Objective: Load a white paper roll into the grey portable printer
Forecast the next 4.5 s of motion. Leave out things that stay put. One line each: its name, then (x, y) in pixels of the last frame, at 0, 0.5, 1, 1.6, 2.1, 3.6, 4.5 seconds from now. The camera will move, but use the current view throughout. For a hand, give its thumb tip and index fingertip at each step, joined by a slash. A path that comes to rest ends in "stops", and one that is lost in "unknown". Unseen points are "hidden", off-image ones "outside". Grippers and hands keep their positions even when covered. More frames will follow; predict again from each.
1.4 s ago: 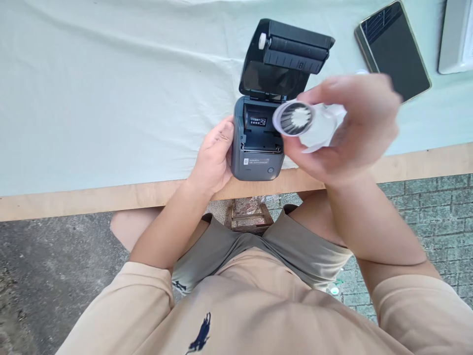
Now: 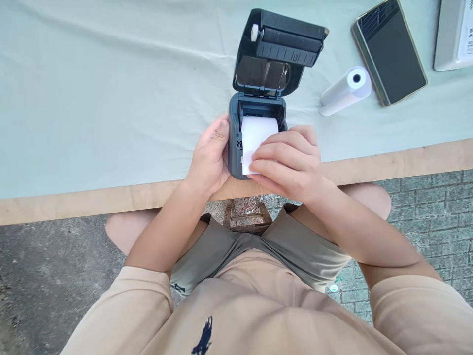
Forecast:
white paper roll with wide core: (259, 134) (259, 133) (257, 132) (259, 134) (259, 150) (258, 162) (258, 163)
left hand: (227, 116)/(247, 121) (226, 116)/(248, 120) (224, 115)/(246, 120) (253, 158)/(246, 119) (251, 155)/(245, 124) (244, 133)/(250, 118) (256, 163)/(236, 108)
right hand: (251, 167)/(258, 169) (245, 167)/(253, 169) (245, 171)/(251, 169) (327, 113)/(323, 93) (286, 110)/(287, 101) (263, 145)/(269, 93) (259, 161)/(263, 98)

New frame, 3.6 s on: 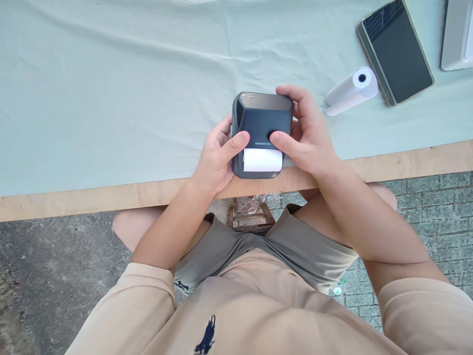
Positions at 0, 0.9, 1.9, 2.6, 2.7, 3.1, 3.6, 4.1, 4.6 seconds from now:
white paper roll with wide core: (262, 160) (263, 161) (260, 160) (266, 134) (266, 132) (265, 130) (265, 136) (280, 128) (312, 124)
left hand: (249, 131)/(255, 117) (261, 161)/(241, 107) (228, 111)/(254, 117) (229, 113)/(254, 117) (232, 115)/(255, 120) (229, 113)/(252, 119) (233, 113)/(253, 120) (231, 110)/(253, 118) (230, 111)/(252, 116)
right hand: (268, 143)/(274, 93) (263, 159)/(268, 97) (264, 159)/(268, 99) (307, 93)/(278, 77) (328, 44)/(286, 72) (367, 43)/(315, 72) (267, 135)/(263, 124) (285, 139)/(272, 107) (317, 117)/(302, 121)

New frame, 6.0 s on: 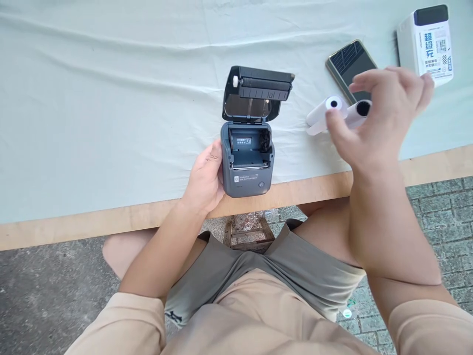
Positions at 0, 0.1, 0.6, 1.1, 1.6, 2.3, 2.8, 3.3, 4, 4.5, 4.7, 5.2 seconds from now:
white paper roll with narrow core: (324, 114) (324, 114) (338, 98) (251, 145) (251, 148) (249, 157) (248, 155) (248, 156) (253, 178) stops
left hand: (218, 138)/(241, 137) (218, 137)/(241, 138) (219, 136)/(241, 140) (218, 137)/(239, 143) (219, 138)/(238, 143) (217, 137)/(240, 143) (224, 144)/(237, 139) (247, 169)/(236, 138) (246, 171)/(239, 139) (236, 151)/(244, 144) (236, 152)/(244, 144) (230, 147)/(243, 143)
right hand: (326, 116)/(349, 89) (312, 119)/(336, 94) (327, 115)/(336, 83) (254, 142)/(248, 142) (252, 140)/(248, 142) (253, 178)/(257, 181) (244, 192)/(255, 183) (269, 177)/(269, 166) (261, 153)/(257, 125) (256, 153)/(253, 122) stops

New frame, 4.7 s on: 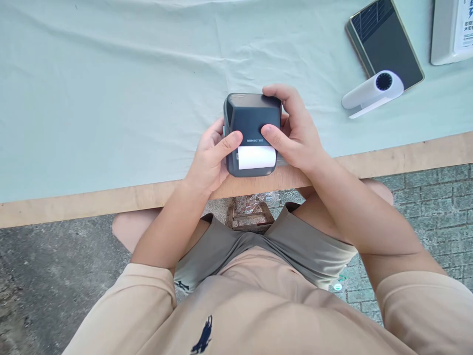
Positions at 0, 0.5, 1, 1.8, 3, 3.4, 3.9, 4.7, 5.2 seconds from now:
white paper roll with narrow core: (256, 157) (257, 157) (257, 158) (254, 159) (261, 134) (256, 132) (258, 134) (356, 73) (313, 93)
left hand: (241, 127)/(249, 120) (235, 122)/(248, 119) (223, 116)/(243, 120) (223, 118)/(239, 123) (228, 125)/(249, 123) (225, 121)/(244, 119) (227, 120)/(245, 123) stops
right hand: (262, 131)/(261, 96) (265, 130)/(258, 97) (263, 135)/(258, 96) (256, 165)/(257, 98) (332, 42)/(291, 52) (266, 110)/(260, 124) (267, 128)/(258, 118) (352, 70)/(337, 72) (299, 109)/(303, 93)

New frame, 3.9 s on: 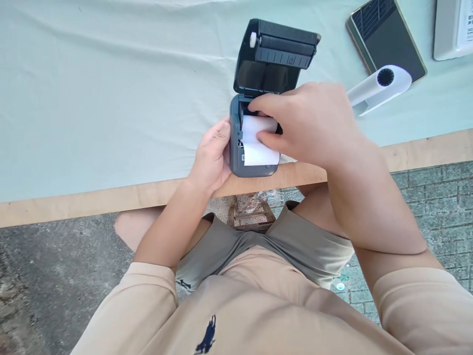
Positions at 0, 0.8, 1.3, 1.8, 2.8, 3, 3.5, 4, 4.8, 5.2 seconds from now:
white paper roll with wide core: (378, 87) (378, 87) (378, 87) (378, 87) (374, 87) (375, 87) (432, 48) (279, 114) (259, 124) (255, 128)
white paper roll with narrow core: (259, 132) (358, 68) (314, 90) stops
right hand: (268, 126)/(259, 116) (353, 66)/(338, 69) (300, 106)/(304, 90) (300, 107)/(301, 82) (352, 111)/(384, 60) (356, 106)/(393, 60) (415, 67)/(448, 29) (274, 126)/(274, 108) (265, 129)/(264, 135) (253, 154)/(254, 158)

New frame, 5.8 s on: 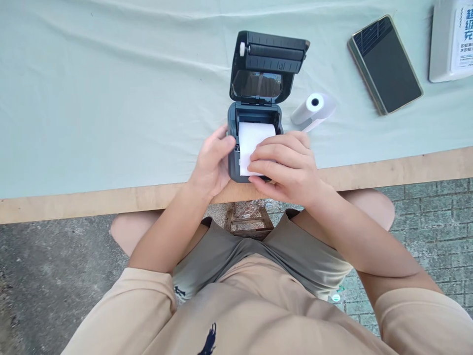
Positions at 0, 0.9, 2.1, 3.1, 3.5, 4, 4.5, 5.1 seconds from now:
white paper roll with wide core: (256, 138) (258, 141) (254, 163) (256, 165) (257, 165) (257, 165) (256, 166) (260, 141)
left hand: (236, 131)/(247, 128) (254, 160)/(249, 131) (240, 134)/(251, 130) (222, 120)/(247, 127) (225, 122)/(249, 129) (226, 122)/(246, 128) stops
right hand: (250, 175)/(254, 168) (306, 87)/(308, 26) (270, 142)/(274, 105) (251, 173)/(275, 94) (250, 171)/(275, 92) (251, 171)/(274, 93) (269, 162)/(273, 105) (312, 82)/(287, 81)

